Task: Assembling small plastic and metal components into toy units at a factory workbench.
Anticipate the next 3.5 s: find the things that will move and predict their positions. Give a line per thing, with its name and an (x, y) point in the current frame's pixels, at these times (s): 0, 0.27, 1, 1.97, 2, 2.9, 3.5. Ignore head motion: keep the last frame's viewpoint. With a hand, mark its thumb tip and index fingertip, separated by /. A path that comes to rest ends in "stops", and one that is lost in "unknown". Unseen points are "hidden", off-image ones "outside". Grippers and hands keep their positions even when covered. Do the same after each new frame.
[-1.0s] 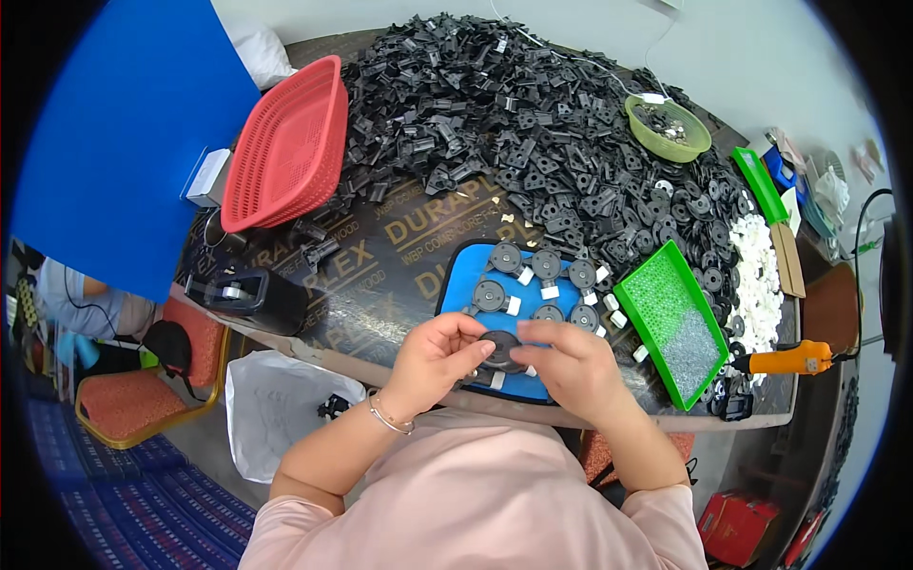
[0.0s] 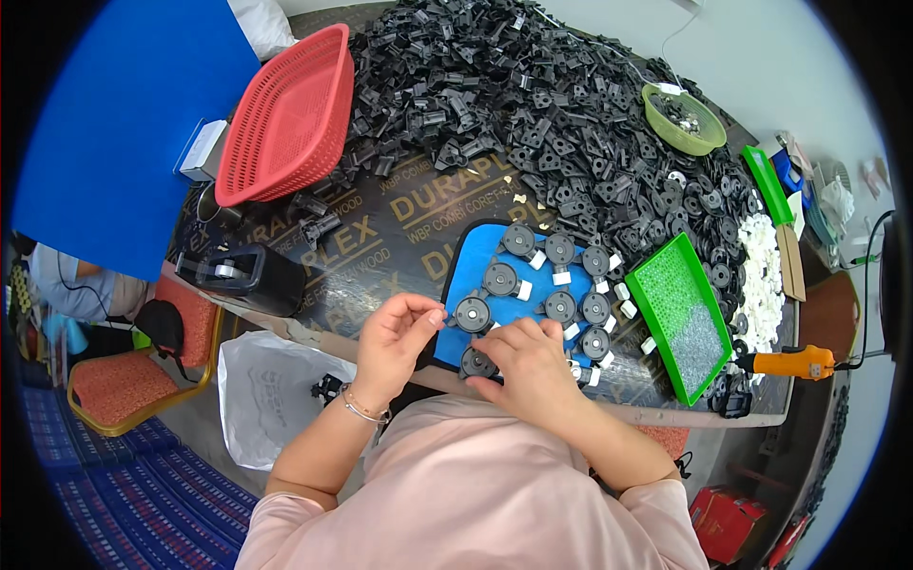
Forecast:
black plastic disc: hidden hidden (703, 247) (581, 354) (582, 355) (575, 372) (576, 373)
right hand: (479, 384)/(479, 347) (483, 382)/(477, 349) (699, 253)/(709, 241) (579, 381)/(584, 377) (577, 382)/(582, 377) (563, 397)/(581, 358) (593, 395)/(623, 360)

